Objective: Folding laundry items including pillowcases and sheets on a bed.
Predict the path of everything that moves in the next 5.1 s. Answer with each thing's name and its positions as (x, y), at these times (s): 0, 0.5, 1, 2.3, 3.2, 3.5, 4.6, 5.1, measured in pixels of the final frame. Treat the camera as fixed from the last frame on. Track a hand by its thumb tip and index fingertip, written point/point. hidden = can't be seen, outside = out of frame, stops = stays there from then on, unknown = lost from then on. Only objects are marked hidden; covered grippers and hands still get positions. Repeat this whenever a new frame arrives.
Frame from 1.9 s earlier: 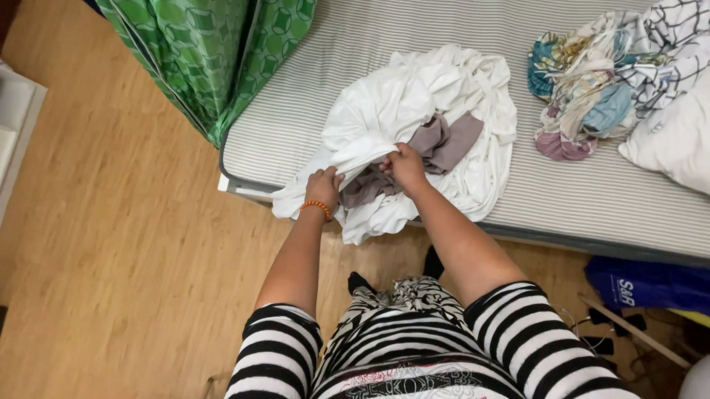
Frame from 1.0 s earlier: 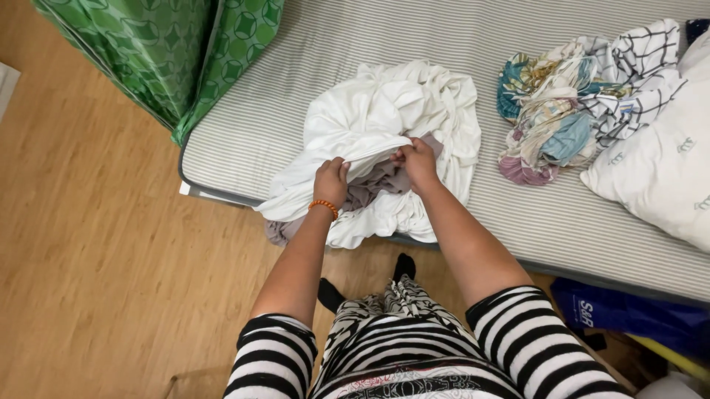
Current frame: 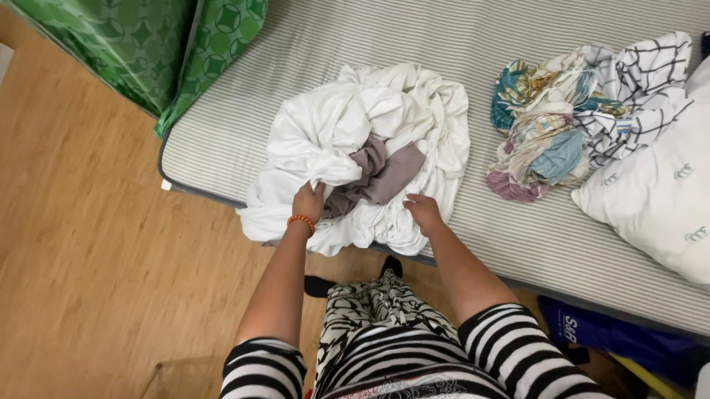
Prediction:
white sheet: (353, 139) (351, 144) (330, 144) (324, 131) (363, 128) (346, 136) (374, 139) (464, 148)
mauve sheet: (375, 175) (375, 175) (375, 175) (375, 175) (373, 193) (366, 194) (450, 154) (460, 149)
left hand: (322, 183)/(319, 183) (334, 178)/(323, 161) (335, 194)/(321, 173) (282, 151)/(282, 140) (276, 185)/(279, 188) (231, 194)/(245, 207) (397, 167)/(386, 139) (428, 179)/(425, 166)
right hand: (403, 204)/(406, 198) (402, 191)/(402, 174) (344, 168)/(346, 163) (290, 184)/(292, 178) (309, 225)/(310, 217) (334, 179)/(329, 180) (499, 183)/(511, 170) (499, 177)/(490, 176)

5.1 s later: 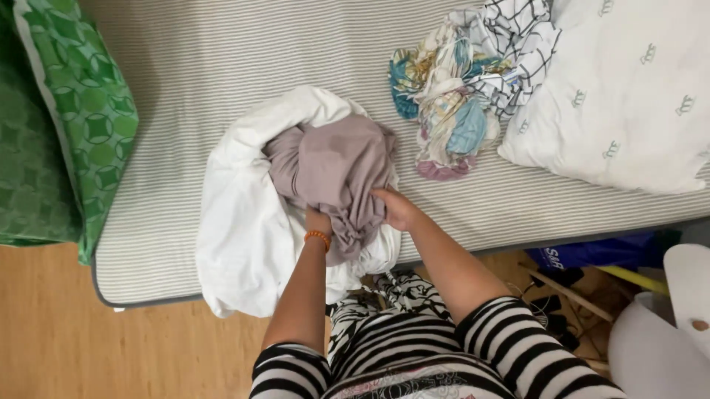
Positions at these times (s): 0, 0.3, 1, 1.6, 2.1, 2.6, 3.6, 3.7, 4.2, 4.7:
white sheet: (261, 211) (261, 211) (276, 218) (289, 221) (289, 221) (294, 239) (301, 210) (298, 212) (294, 227) (320, 204)
mauve sheet: (335, 172) (356, 131) (398, 104) (384, 103) (405, 80) (378, 80) (314, 81) stops
left hand: (322, 210)/(316, 197) (376, 150)/(372, 139) (321, 224)/(309, 215) (372, 172)/(353, 151) (396, 156)/(370, 122) (371, 176)/(337, 160) (376, 180)/(345, 152) (368, 186)/(329, 154) (310, 211)/(308, 204) (360, 197)/(335, 173)
right hand: (370, 192)/(370, 188) (408, 142)/(388, 145) (428, 139)/(429, 137) (376, 169)/(370, 156) (424, 87)/(417, 79) unknown

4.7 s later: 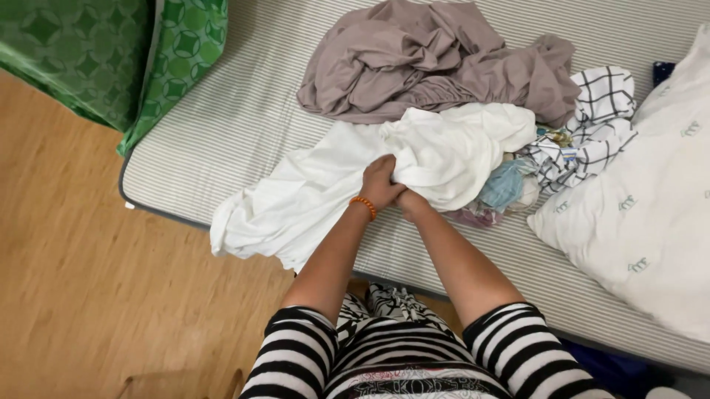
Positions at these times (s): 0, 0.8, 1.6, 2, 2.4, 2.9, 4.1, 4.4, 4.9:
white sheet: (366, 177) (351, 171) (350, 171) (348, 174) (365, 175) (429, 194) (407, 97) stops
multicolored patterned cloth: (505, 186) (505, 186) (505, 186) (505, 186) (505, 186) (505, 186) (451, 193) (456, 201) (464, 212)
left hand: (405, 185)/(392, 155) (339, 189)/(336, 188) (313, 203)/(311, 198) (351, 160)/(352, 150) (398, 182)/(406, 179) (409, 163)/(413, 167) (421, 197)/(407, 172) (422, 209)/(425, 205) (422, 205)/(432, 193)
right hand: (387, 182)/(384, 179) (335, 176)/(336, 185) (378, 155)/(372, 159) (431, 131)/(416, 128) (430, 166)/(427, 156) (457, 227)/(445, 212) (390, 227)/(388, 223) (410, 241)/(404, 237) (455, 224)/(444, 215)

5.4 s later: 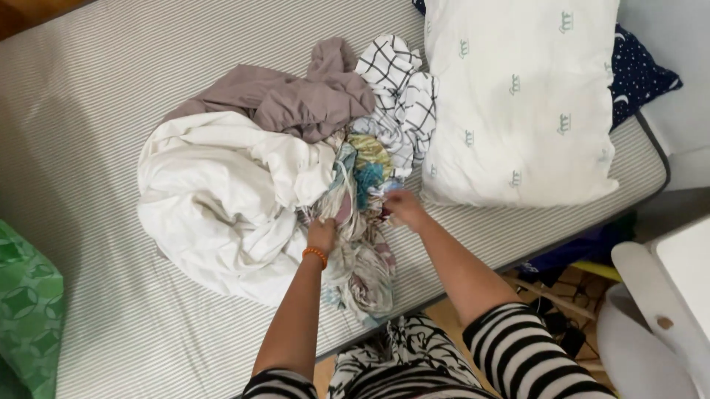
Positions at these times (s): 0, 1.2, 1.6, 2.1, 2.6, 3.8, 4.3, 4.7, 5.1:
multicolored patterned cloth: (357, 222) (161, 246) stops
black-and-white checked pillowcase: (390, 72) (414, 171) (348, 183) (352, 224) (320, 207) (334, 178) (384, 182) (378, 202) (381, 192)
black-and-white checked pillowcase: (405, 133) (383, 236) (352, 255) (330, 281) (311, 259) (225, 266) (273, 305) stops
left hand: (332, 220)/(334, 223) (369, 202)/(366, 189) (315, 173)/(313, 157) (304, 243)/(274, 248) (275, 248)/(276, 244) (304, 245)/(279, 221) (285, 197)/(288, 185) (350, 175)/(350, 186) (373, 215)/(357, 200)
right hand: (385, 209)/(383, 203) (386, 216)/(372, 201) (377, 192)/(373, 169) (373, 213)/(404, 203) (315, 208)/(314, 205) (407, 141)/(377, 135) (508, 125)/(460, 107) (385, 206)/(386, 163) (413, 129)/(407, 134)

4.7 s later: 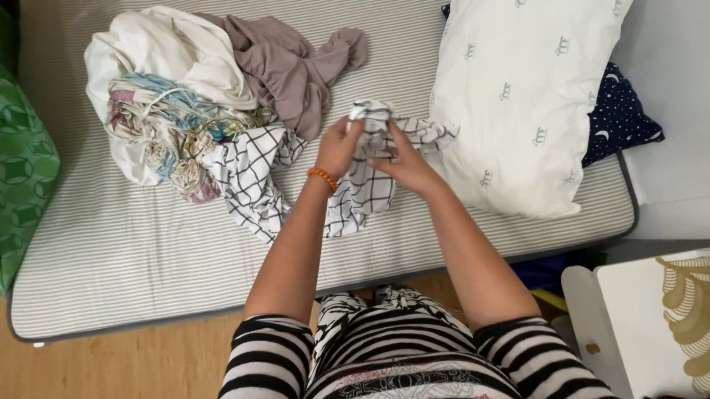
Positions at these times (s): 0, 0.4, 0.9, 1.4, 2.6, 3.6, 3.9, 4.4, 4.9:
black-and-white checked pillowcase: (372, 161) (377, 152) (416, 121) (368, 186) (339, 124) (403, 18) (348, 97) (331, 129) (359, 144)
black-and-white checked pillowcase: (250, 177) (250, 177) (250, 177) (250, 177) (250, 177) (250, 177) (250, 177) (239, 185) (266, 220)
left hand: (354, 116)/(352, 132) (362, 162)/(353, 147) (294, 195)/(290, 187) (314, 211)/(310, 214) (237, 139)/(231, 123) (264, 26)/outside (255, 138)/(240, 137) (291, 234)/(275, 212) (265, 220)/(258, 222)
right hand: (376, 158)/(390, 126) (422, 91)/(415, 95) (558, 32)/(563, 13) (401, 165)/(403, 174) (434, 166)/(441, 160) (525, 29)/outside (387, 181)/(384, 159) (354, 229)/(355, 212) (348, 246)/(343, 227)

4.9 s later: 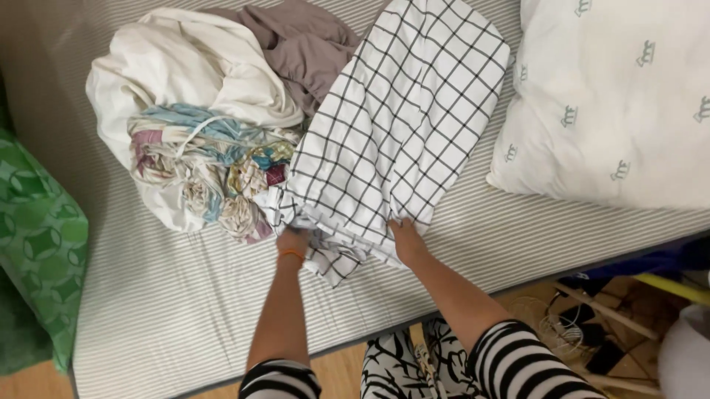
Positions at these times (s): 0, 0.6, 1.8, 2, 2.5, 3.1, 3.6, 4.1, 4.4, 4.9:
black-and-white checked pillowcase: (394, 127) (383, 173) (406, 166) (433, 182) (488, 215) stops
black-and-white checked pillowcase: (311, 235) (216, 169) (267, 212) stops
white pillow with green logos: (616, 94) (616, 94) (616, 94) (616, 94) (616, 94) outside outside outside outside outside
left hand: (302, 225)/(294, 227) (263, 185)/(204, 176) (455, 222)/(420, 190) (459, 213)/(445, 185) (513, 271)/(507, 238) (645, 178)/(600, 150) outside/(647, 117) outside outside/(700, 72) (668, 136)/(644, 81)
right hand: (396, 240)/(387, 221) (356, 251)/(350, 236) (483, 163)/(474, 161) (541, 167)/(523, 157) (599, 197)/(598, 188) outside outside outside outside (696, 106)/outside

